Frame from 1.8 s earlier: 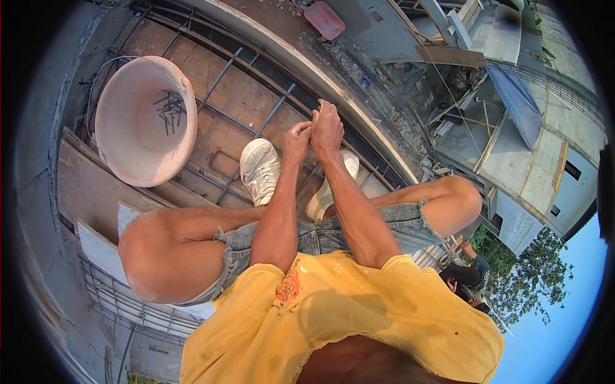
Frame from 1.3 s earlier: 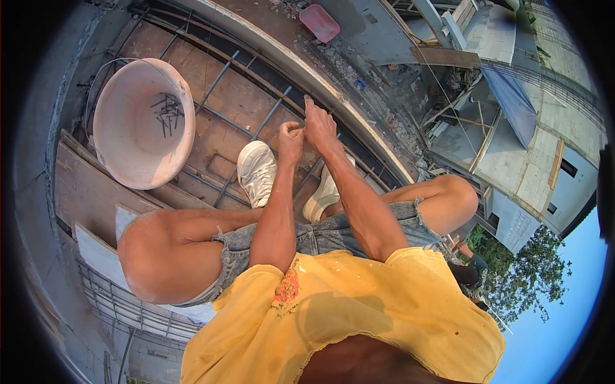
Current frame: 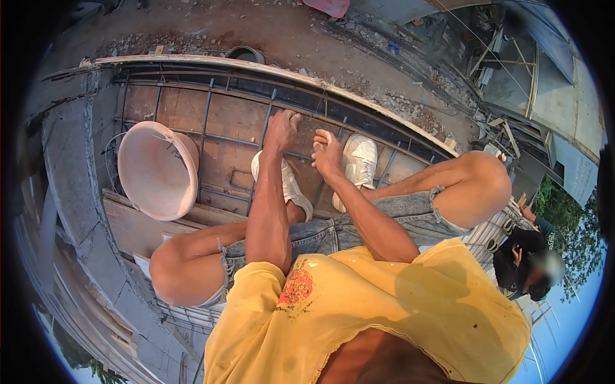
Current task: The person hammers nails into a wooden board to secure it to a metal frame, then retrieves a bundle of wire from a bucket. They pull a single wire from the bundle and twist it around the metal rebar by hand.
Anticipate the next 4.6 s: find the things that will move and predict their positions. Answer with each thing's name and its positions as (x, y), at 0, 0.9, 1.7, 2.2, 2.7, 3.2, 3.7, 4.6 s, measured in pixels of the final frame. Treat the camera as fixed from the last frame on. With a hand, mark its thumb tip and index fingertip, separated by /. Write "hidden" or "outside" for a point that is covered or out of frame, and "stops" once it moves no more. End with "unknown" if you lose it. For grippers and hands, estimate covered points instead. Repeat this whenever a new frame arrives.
left hand: (297, 116)/(295, 117) (301, 126)/(302, 122) (312, 125)/(311, 126) (318, 124)/(312, 126) (314, 122)/(303, 117) (311, 123)/(302, 118) (316, 118)/(310, 113) (310, 123)/(306, 121)
right hand: (316, 143)/(318, 131) (307, 130)/(307, 127) (315, 139)/(319, 131) (325, 130)/(326, 125) (306, 138)/(311, 122) (302, 140)/(298, 131) (308, 128)/(314, 123) (317, 124)/(314, 125)

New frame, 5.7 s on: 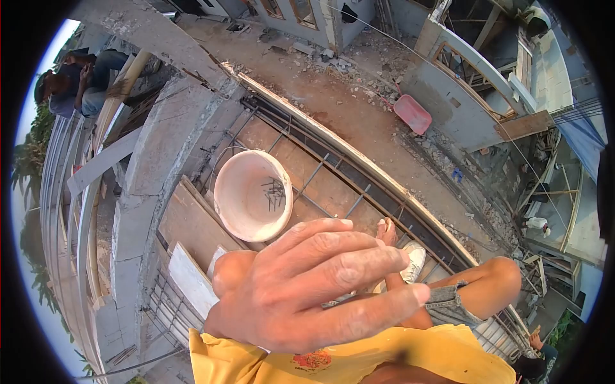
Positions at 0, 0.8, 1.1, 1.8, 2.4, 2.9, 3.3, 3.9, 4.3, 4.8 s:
left hand: (392, 299)/(399, 281) (286, 363)/(284, 377) (152, 264)/(132, 271) (155, 240)/(129, 223) (213, 162)/(212, 122) (225, 141)/(217, 128) (220, 178)/(212, 169) (248, 163)/(252, 151) (231, 152)/(233, 142) (251, 189)/(255, 182)
right hand: (381, 220)/(385, 220) (389, 220)/(384, 219) (389, 220)/(387, 222) (375, 215)/(379, 218) (389, 221)/(384, 218) (389, 221)/(384, 220) (383, 218)/(379, 220) (506, 278)/(505, 243) (451, 322)/(456, 322) (442, 301)/(458, 297)

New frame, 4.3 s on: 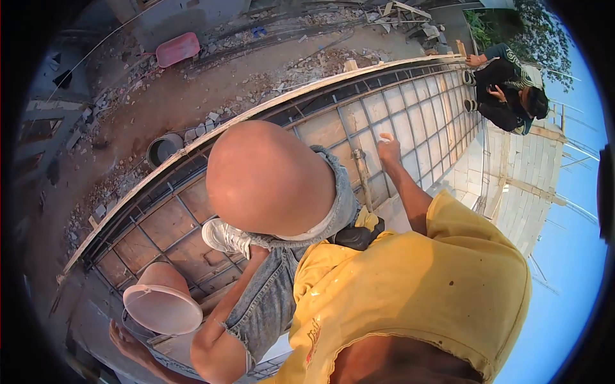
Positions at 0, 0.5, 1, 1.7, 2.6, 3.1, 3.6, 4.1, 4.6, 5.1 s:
claw hammer with wooden handle: (363, 175) hidden hidden hidden hidden hidden hidden (323, 19) (106, 65) (132, 32)
steel nail: hidden hidden hidden hidden hidden hidden hidden (159, 314) outside hidden
left hand: (120, 324)/(112, 318) (153, 303)/(148, 296) (149, 285)/(145, 279) (156, 280)/(153, 275) (166, 291)/(163, 286) (160, 283)/(159, 283) (160, 287)/(157, 283) (164, 321)/(157, 316) outside outside
right hand: (379, 138)/(383, 131) (337, 154)/(346, 130) (206, 237)/(193, 215) (210, 226)/(200, 206) (215, 220)/(208, 202) (223, 213)/(218, 196) (262, 174)/(259, 157) (285, 16)/(286, 2) (108, 70)/(107, 50) (137, 37)/(146, 15)

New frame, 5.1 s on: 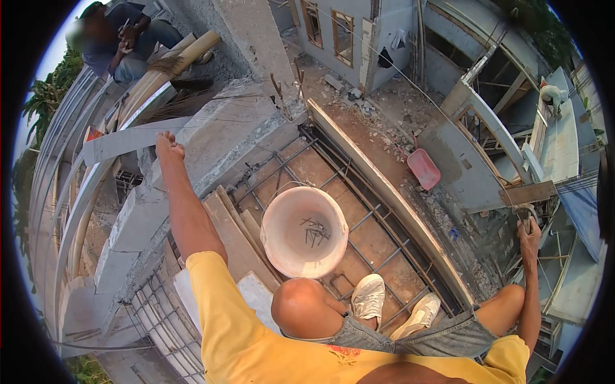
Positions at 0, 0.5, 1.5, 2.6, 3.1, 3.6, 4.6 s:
left hand: (154, 131)/(165, 131) (153, 108)/(167, 107) (213, 89)/(227, 103) unknown

